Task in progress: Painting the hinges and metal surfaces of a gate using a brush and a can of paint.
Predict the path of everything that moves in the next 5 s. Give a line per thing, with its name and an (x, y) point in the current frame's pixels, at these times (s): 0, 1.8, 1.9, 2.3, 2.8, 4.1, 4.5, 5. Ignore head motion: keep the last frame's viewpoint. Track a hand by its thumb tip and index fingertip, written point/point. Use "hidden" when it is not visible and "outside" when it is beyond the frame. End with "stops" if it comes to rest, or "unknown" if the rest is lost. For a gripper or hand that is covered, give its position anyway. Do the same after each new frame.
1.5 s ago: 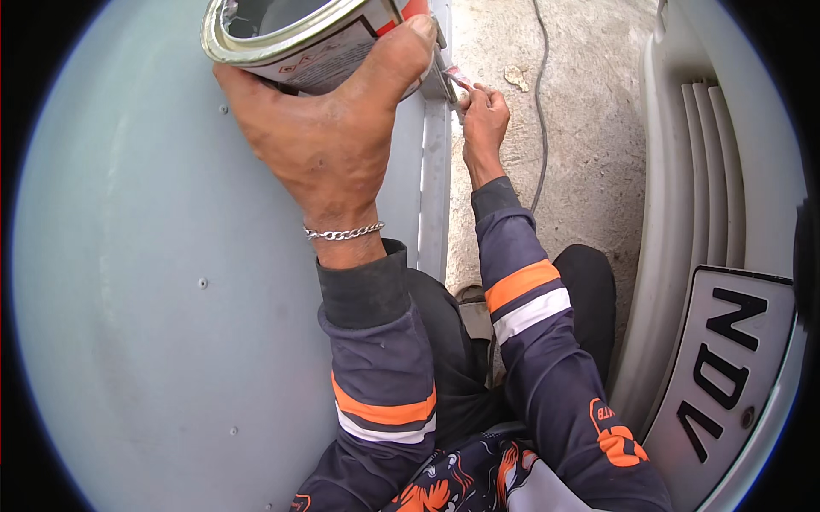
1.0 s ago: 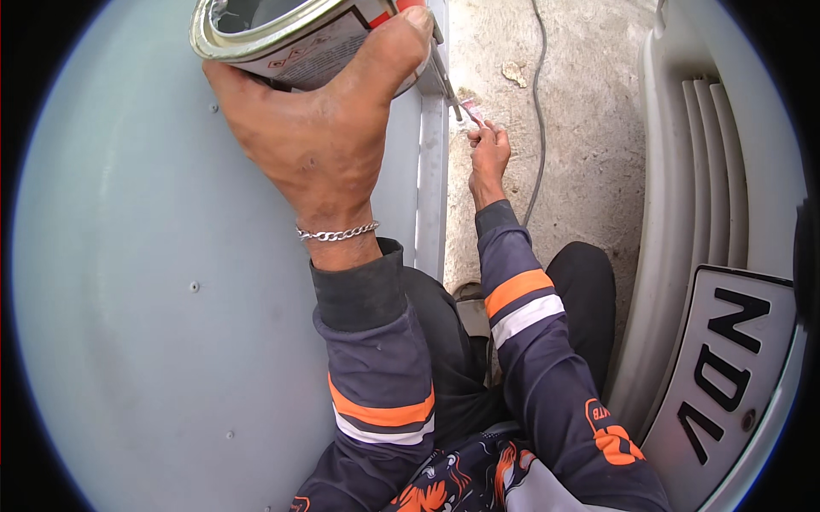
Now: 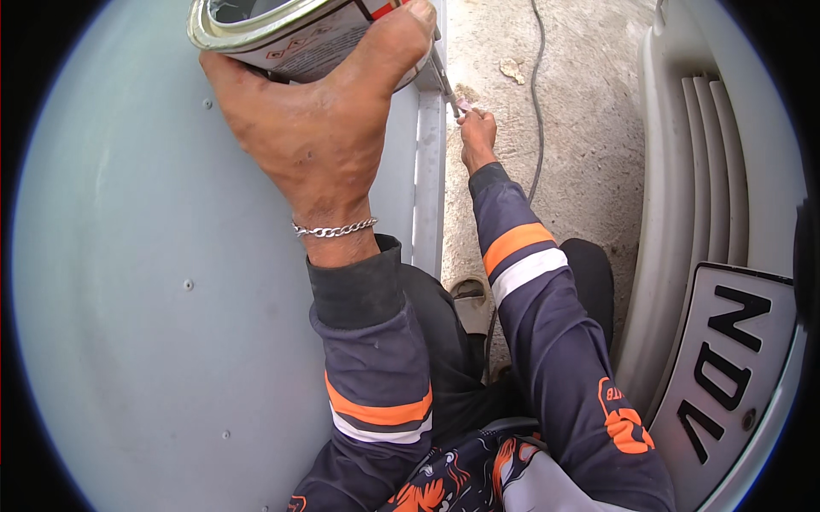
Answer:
open red and white paint can: (307, 31) hidden (299, 58) (305, 56) (300, 52) (312, 26) (310, 10) (324, 5)
small red-handled paintbrush: (466, 109) (462, 117) (470, 121) (471, 116) (470, 106) (464, 79) (456, 63) (459, 42)
right hand: (474, 109)/(476, 108) (475, 123)/(474, 120) (477, 127)/(476, 124) (483, 122)/(479, 120) (482, 105)/(477, 104) (481, 80)/(473, 87) (475, 61)/(463, 69) (476, 50)/(466, 47)

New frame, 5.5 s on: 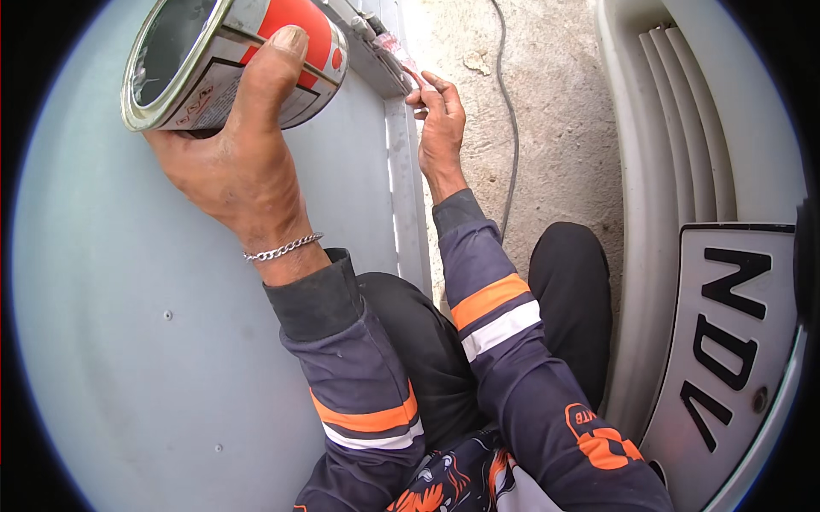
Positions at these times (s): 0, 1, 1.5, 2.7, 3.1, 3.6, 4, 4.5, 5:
open red and white paint can: (233, 61) (241, 41) (235, 37) (290, 33) (337, 50) (333, 46) (333, 40) (300, 37) (280, 37)
small red-handled paintbrush: (410, 70) (409, 71) (431, 63) outside outside outside outside outside outside
left hand: (304, 25)/(205, 21) (305, 17)/(219, 9) (295, 28)/(206, 26) (368, 59)/(234, 26) (400, 89)/(254, 22) (407, 85)/(259, 9) (401, 80)/(252, 14) (375, 70)/(237, 30) (360, 51)/(248, 34)
right hand: (427, 88)/(422, 73) (422, 86)/(417, 73) (447, 69)/(441, 68) (547, 4)/outside unknown

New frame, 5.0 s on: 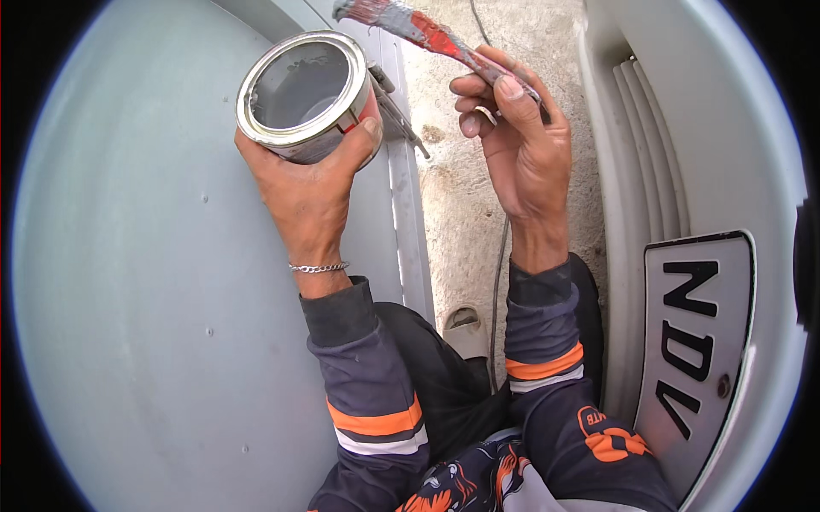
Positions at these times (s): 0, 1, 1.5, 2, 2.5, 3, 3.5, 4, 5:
open red and white paint can: (309, 100) (307, 98) (310, 97) (311, 96) (304, 100) (298, 101) (299, 100) (307, 97) (335, 114)
small red-handled paintbrush: (448, 46) (410, 94) (405, 92) (392, 71) (389, 64) (398, 72) (401, 85) (405, 94) (419, 47)
left hand: (378, 120)/(278, 91) (368, 121)/(271, 94) (374, 121)/(273, 96) (373, 117)/(275, 93) (364, 120)/(267, 100) (356, 120)/(260, 99) (357, 120)/(262, 99) (368, 119)/(273, 93) (400, 135)/(297, 112)
right hand: (506, 82)/(479, 55) (422, 102)/(404, 93) (415, 96)/(405, 91) (399, 73)/(393, 69) (391, 68)/(389, 67) (403, 75)/(397, 72) (408, 86)/(400, 83) (419, 94)/(403, 94) (429, 60)/(420, 47)

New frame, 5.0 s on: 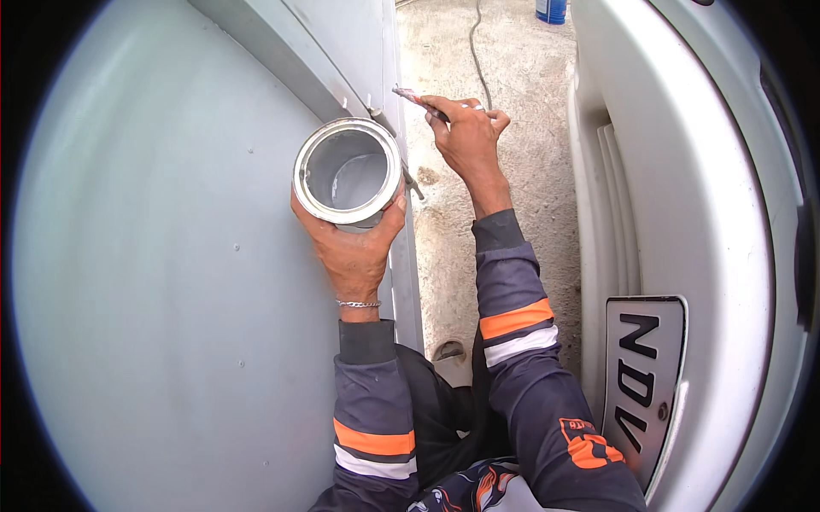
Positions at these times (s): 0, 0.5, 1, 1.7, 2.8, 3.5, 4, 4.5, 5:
open red and white paint can: (347, 174) (422, 206) (402, 239) (377, 262) outside outside hidden outside outside
small red-handled paintbrush: (422, 104) (478, 138) (494, 159) (567, 31) hidden outside outside outside outside
left hand: (403, 198)/(312, 168) (457, 232)/(381, 193) (447, 271)/(356, 222) (441, 308)/(325, 240) outside outside unknown
right hand: (430, 117)/(422, 103) (482, 153)/(484, 137) (505, 173)/(506, 164) (606, 42)/(593, 53) unknown

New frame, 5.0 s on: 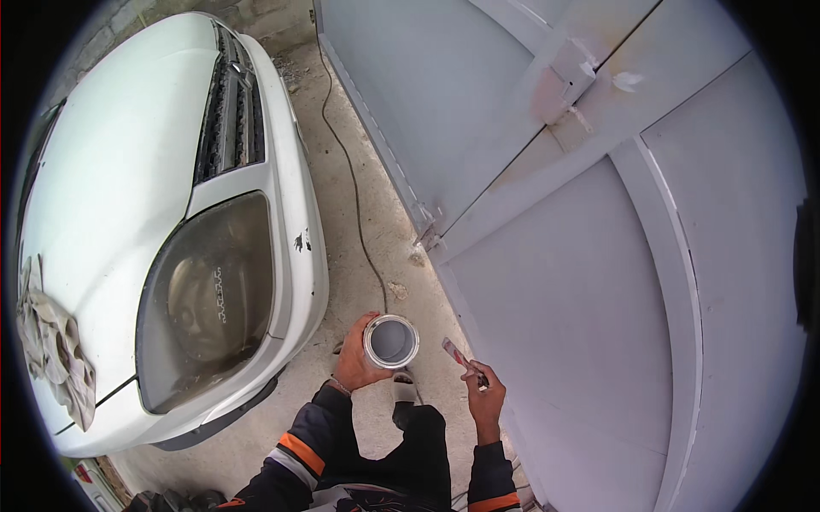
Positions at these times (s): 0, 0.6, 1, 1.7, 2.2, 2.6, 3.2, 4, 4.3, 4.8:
open red and white paint can: (391, 342) (386, 284) (394, 249) (392, 249) (388, 248) (387, 247) (386, 244) (375, 232) stops
small red-handled paintbrush: (465, 362) (448, 306) (431, 269) (394, 269) (394, 257) (398, 254) (397, 262) (409, 257) (424, 240) (421, 242)
left hand: (396, 369)/(379, 319) (385, 302)/(376, 264) (392, 266)/(386, 232) (393, 263)/(385, 230) (390, 259)/(381, 231) (387, 258)/(380, 229) (384, 257)/(379, 226) (375, 248)/(364, 218) stops
right hand: (469, 370)/(470, 362) (452, 317)/(456, 311) (436, 281)/(440, 275) (397, 274)/(396, 266) (396, 261)/(396, 253) (398, 257)/(400, 252) (410, 278)/(408, 270) (408, 271)/(409, 262) (424, 250)/(426, 244) (420, 252)/(424, 246)

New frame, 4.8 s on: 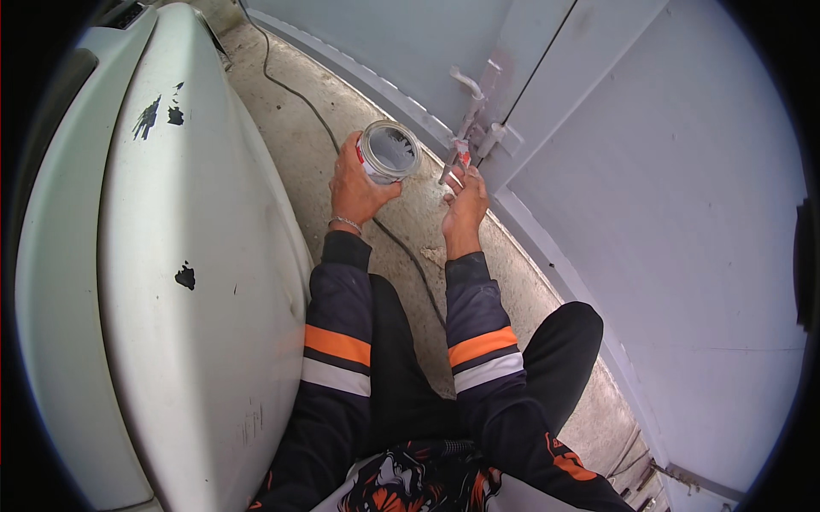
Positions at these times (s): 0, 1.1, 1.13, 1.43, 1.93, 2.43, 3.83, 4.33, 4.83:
small red-handled paintbrush: (464, 160) (454, 175) (455, 182) (458, 175) (458, 176) (453, 183) (447, 188) stops
right hand: (469, 174)/(469, 168) (461, 188)/(456, 182) (459, 193)/(454, 186) (463, 183)/(460, 180) (463, 181)/(461, 178) (456, 194)/(453, 189) (448, 195)/(446, 192) stops

